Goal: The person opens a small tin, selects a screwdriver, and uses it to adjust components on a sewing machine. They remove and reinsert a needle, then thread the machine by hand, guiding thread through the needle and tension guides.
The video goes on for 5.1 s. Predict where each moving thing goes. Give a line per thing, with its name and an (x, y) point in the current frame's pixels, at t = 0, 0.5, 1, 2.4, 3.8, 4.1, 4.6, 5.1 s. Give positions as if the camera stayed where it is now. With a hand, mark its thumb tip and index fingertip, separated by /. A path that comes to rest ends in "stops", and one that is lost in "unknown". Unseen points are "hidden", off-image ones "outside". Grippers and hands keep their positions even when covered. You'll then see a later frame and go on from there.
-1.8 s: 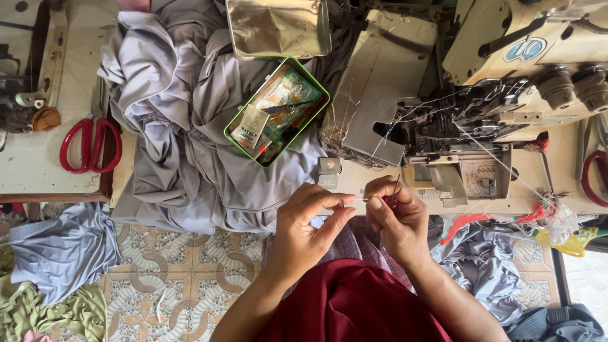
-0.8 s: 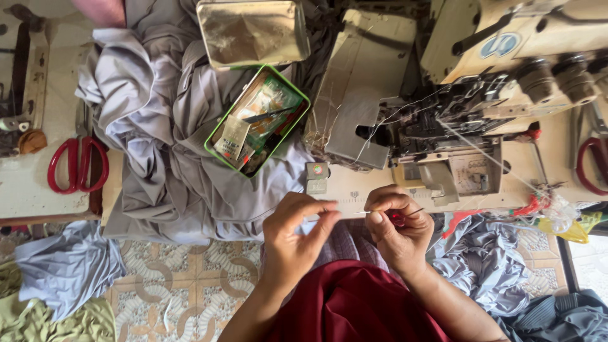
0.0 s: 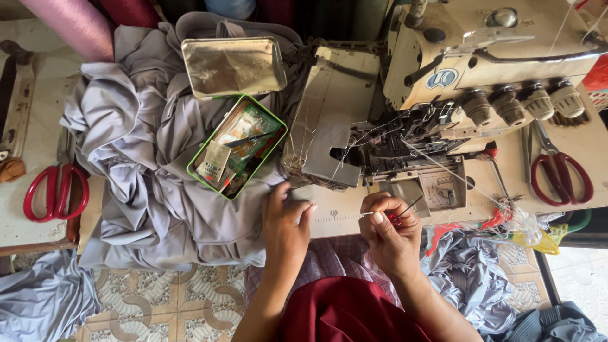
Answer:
red-handled screwdriver: (397, 219) (372, 211) hidden (365, 230) hidden hidden hidden (270, 196)
sewing machine needle: (366, 214) (351, 206) hidden hidden hidden hidden hidden hidden
grey needle packet with black flap: (302, 194) (317, 197) (330, 201) (334, 216) (272, 239) (270, 247) (273, 240) (223, 194)
left hand: (312, 209)/(308, 204) (324, 207)/(322, 201) (331, 215)/(325, 214) (320, 215)/(319, 210) (268, 215)/(254, 216) (271, 226)/(254, 232) (269, 206)/(259, 205) (200, 150)/(187, 148)
right hand: (377, 216)/(375, 211) (361, 208)/(358, 207) (350, 202)/(352, 194) (356, 226)/(354, 219) (288, 223)/(281, 217) (305, 236)/(277, 236) (298, 233)/(275, 236) (238, 204)/(212, 194)

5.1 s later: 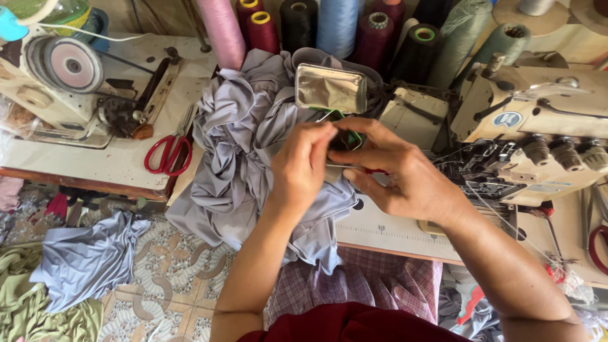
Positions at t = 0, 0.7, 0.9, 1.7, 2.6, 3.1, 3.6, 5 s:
red-handled screwdriver: (376, 172) (407, 168) (429, 183) (456, 214) (479, 228) (486, 232) (489, 212) (506, 251)
sewing machine needle: hidden hidden (403, 174) (432, 196) (460, 204) (466, 196) (470, 190) (477, 154)
grey needle packet with black flap: (335, 167) (334, 144) (334, 145) (334, 151) stops
left hand: (329, 133)/(326, 127) (335, 126)/(334, 123) (340, 126)/(339, 117) (439, 203)/(441, 197) (457, 196)/(460, 191) (463, 193)/(466, 188) (473, 193)/(471, 186) (474, 156)/(471, 150)
right hand: (349, 174)/(335, 160) (382, 172)/(377, 142) (402, 185)/(402, 162) (435, 212)/(430, 210) (461, 225)/(456, 226) (467, 226)/(460, 226) (470, 200)/(464, 199) (508, 245)/(497, 225)

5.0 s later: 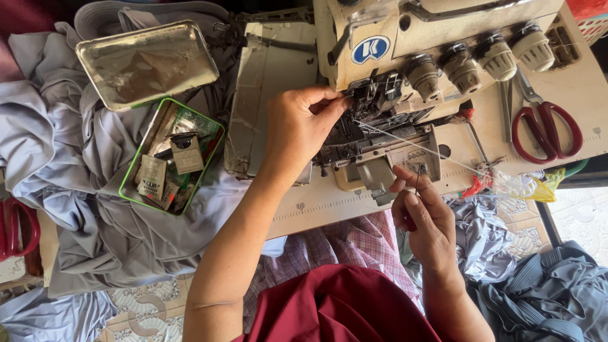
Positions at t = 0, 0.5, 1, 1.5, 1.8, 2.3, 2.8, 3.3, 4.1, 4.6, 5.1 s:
red-handled screwdriver: (412, 201) (408, 203) (403, 204) (405, 207) (405, 211) (414, 200) (414, 187) (395, 170) (380, 168) stops
left hand: (345, 100)/(341, 92) (345, 102)/(342, 96) (343, 99)/(339, 94) (343, 103)/(339, 98) (341, 101)/(337, 99) (338, 101)/(315, 86) (338, 98)/(309, 85) stops
right hand: (412, 196)/(400, 170) (406, 198)/(393, 174) (397, 200)/(389, 176) (387, 217)/(393, 192) (387, 219)/(390, 184) (411, 196)/(420, 184) (407, 187)/(422, 198) (384, 162)/(397, 161) (369, 154)/(379, 156) (372, 156)/(384, 158) (375, 158)/(389, 159)

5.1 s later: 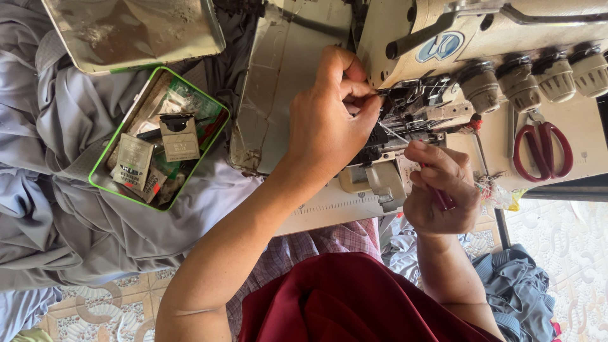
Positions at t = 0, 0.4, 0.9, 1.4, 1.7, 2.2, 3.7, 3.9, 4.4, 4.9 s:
red-handled screwdriver: (428, 177) (419, 161) (412, 180) (414, 163) (414, 162) (414, 164) (414, 163) (409, 153) (397, 131) (417, 175)
left hand: (380, 94)/(356, 71) (380, 93)/(354, 72) (377, 95)/(353, 71) (376, 95)/(350, 72) (375, 96)/(352, 73) (377, 96)/(354, 71) (372, 92)/(353, 64) (369, 94)/(351, 65) (369, 87)/(349, 50) (378, 88)/(360, 44)
right hand: (418, 166)/(437, 170) (402, 172)/(429, 168) (380, 190)/(405, 169) (391, 181)/(421, 164) (403, 188)/(425, 162) (406, 177)/(414, 170) (396, 154)/(413, 150) (399, 144)/(401, 127) (390, 138)/(389, 127) (422, 197)/(424, 185)

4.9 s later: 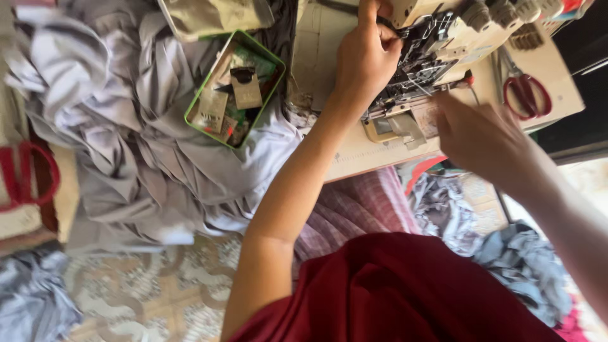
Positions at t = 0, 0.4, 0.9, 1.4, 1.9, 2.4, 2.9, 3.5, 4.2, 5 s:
red-handled screwdriver: (441, 93) (455, 120) (413, 117) (519, 87) (537, 91) (552, 93) (546, 136) (512, 138) (525, 126) (542, 112)
red-handled scissors: (523, 87) (523, 87) (523, 87) (523, 87) (523, 87) (534, 80) (535, 136) (513, 132) (562, 63) outside
white thread: (420, 87) (420, 87) (443, 94) (467, 100) (492, 107) (495, 109) (491, 99) (483, 100) (414, 94) (404, 83)
left hand: (399, 36)/outside (388, 55)/(379, 27) (402, 89)/(402, 92) (486, 102)/(506, 73) (494, 91)/(501, 81) (508, 89)/(512, 78) (511, 81)/(515, 70) (505, 84)/(514, 73) (512, 113)/(511, 117) (477, 104)/(489, 90)
right hand: (447, 110)/(447, 103) (438, 109)/(449, 82) (409, 126)/(402, 120) (528, 90)/(523, 87) (585, 150)/(576, 145) (531, 94)/(553, 84) (519, 150)/(527, 126) (492, 146)/(490, 132) (552, 76)/(567, 65) (507, 115)/(498, 116)

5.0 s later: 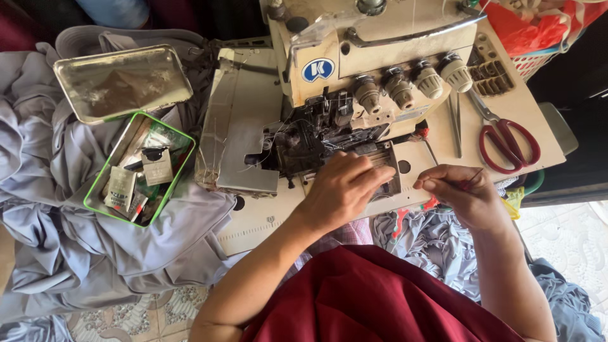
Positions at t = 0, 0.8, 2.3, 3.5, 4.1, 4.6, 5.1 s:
red-handled screwdriver: (465, 184) (456, 182) (401, 161) hidden (469, 136) stops
metal tweezers: (455, 124) (455, 124) (455, 124) (455, 104) (401, 159) (364, 169) (358, 169)
white thread: (333, 147) (402, 167) (357, 156) (346, 154) (346, 155) (350, 165) (345, 166)
left hand: (385, 180)/(393, 168) (382, 167)/(394, 176) (369, 175)/(373, 165) (360, 171)/(370, 164) (347, 172)/(357, 162) (342, 175)/(355, 167) (343, 175)/(353, 165)
right hand: (431, 185)/(423, 185) (413, 175)/(415, 163) (377, 163)/(366, 163) (458, 109)/(467, 96) (411, 167)/(408, 158) (372, 177)/(372, 167) (367, 176)/(369, 172)

